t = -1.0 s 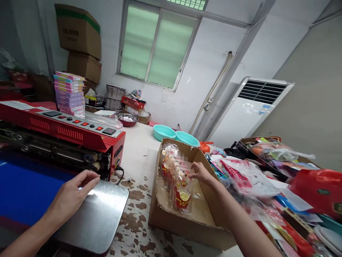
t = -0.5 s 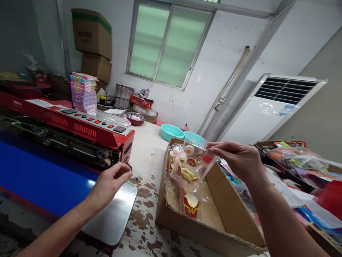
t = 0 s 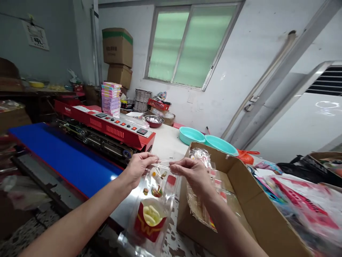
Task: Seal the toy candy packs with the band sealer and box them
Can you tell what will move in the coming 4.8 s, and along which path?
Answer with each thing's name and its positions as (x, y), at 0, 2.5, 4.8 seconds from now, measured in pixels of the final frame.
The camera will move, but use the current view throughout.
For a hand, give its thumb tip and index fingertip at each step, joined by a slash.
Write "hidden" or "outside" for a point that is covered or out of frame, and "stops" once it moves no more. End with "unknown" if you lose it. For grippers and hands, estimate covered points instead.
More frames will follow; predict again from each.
toy candy pack with red fries carton: (152, 207) outside hidden
toy candy pack with red fries carton: hidden (160, 172) (86, 145)
left hand: (160, 157)/(158, 159) (167, 189)/(162, 166) (126, 159)/(121, 151)
right hand: (171, 165)/(173, 167) (158, 168)/(189, 138) (207, 193)/(224, 178)

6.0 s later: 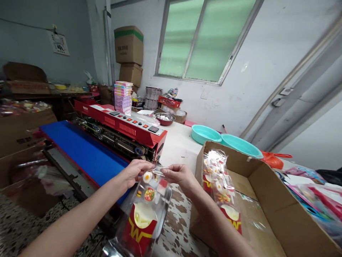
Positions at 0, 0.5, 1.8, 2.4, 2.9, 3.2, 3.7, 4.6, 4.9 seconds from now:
toy candy pack with red fries carton: (144, 213) (139, 209) (94, 141) (94, 141) hidden hidden hidden hidden hidden
toy candy pack with red fries carton: (229, 211) (229, 211) hidden (171, 193) (150, 213) (149, 214) (135, 193) (92, 153) (92, 153)
toy candy pack with red fries carton: hidden hidden hidden (225, 195) (225, 195) (225, 195) (225, 195) (222, 197) (224, 183)
left hand: (154, 165)/(154, 166) (149, 165)/(147, 165) (137, 159)/(134, 153) (172, 193)/(172, 172) (155, 167)/(157, 168) (154, 165)/(152, 168) (146, 162)/(141, 162) (122, 146)/(114, 140) (131, 152)/(125, 145)

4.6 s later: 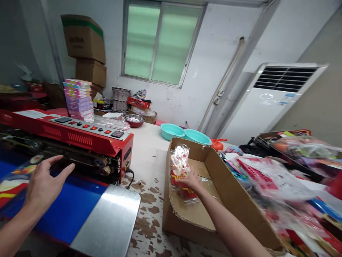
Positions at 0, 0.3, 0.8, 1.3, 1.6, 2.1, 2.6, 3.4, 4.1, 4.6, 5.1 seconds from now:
toy candy pack with red fries carton: (186, 186) (186, 173) (126, 170) (102, 230) (102, 232) (83, 247) outside (80, 240) (74, 214) (33, 189) outside
toy candy pack with red fries carton: hidden hidden (172, 183) (172, 183) (172, 183) (172, 183) (172, 183) (172, 183) (172, 183) (172, 183) (158, 191)
left hand: (71, 162)/(60, 156) (84, 167)/(77, 160) (129, 178)/(129, 161) (105, 216)/(116, 193) (107, 214)/(116, 195) (101, 195)/(111, 190) (101, 197)/(107, 190) (108, 176)/(107, 175) (92, 176)/(87, 174) (47, 160)/(34, 159) (92, 170)/(87, 165)
right hand: (178, 179)/(190, 166) (179, 174)/(193, 160) (123, 184)/(152, 150) (129, 175)/(137, 171) (125, 196)/(131, 178) (125, 184)/(132, 183) (122, 185)/(125, 189) (118, 183)/(125, 181) (113, 170)/(120, 169) (169, 151)/(173, 149) unknown

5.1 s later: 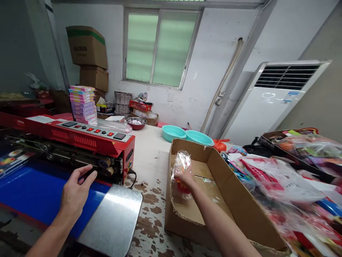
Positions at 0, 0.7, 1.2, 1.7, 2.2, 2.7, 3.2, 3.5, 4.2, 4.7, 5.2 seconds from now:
toy candy pack with red fries carton: (157, 188) (111, 208) (61, 240) (71, 222) (72, 207) (44, 181) outside outside hidden hidden hidden
toy candy pack with red fries carton: hidden (169, 174) (169, 174) (169, 174) (169, 174) (169, 174) (175, 165) (179, 161) (113, 209) (89, 226) (87, 225)
left hand: (96, 170)/(92, 166) (126, 189)/(129, 177) (112, 174)/(117, 176) (112, 173)/(109, 176) (98, 175)/(92, 173) (62, 162)/(48, 160) (96, 173)/(92, 168) (101, 173)/(98, 169) (124, 191)/(127, 176) (115, 174)/(120, 174) (115, 171)/(112, 175)

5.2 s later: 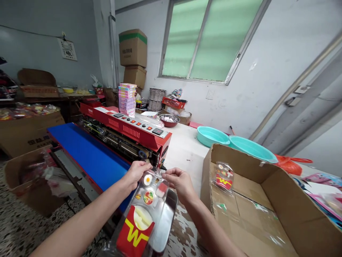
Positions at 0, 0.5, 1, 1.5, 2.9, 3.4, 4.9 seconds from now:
toy candy pack with red fries carton: (142, 214) (134, 193) (107, 169) (96, 139) hidden hidden hidden
toy candy pack with red fries carton: (223, 178) (223, 178) (223, 178) hidden (143, 217) (138, 218) (147, 219)
left hand: (154, 165)/(151, 168) (143, 166)/(137, 163) (119, 148)/(113, 146) (128, 158)/(124, 154) (148, 207)/(155, 196) (148, 211)/(154, 208) (151, 202)/(150, 192)
right hand: (162, 173)/(167, 174) (155, 166)/(161, 165) (217, 153)/(222, 152) unknown

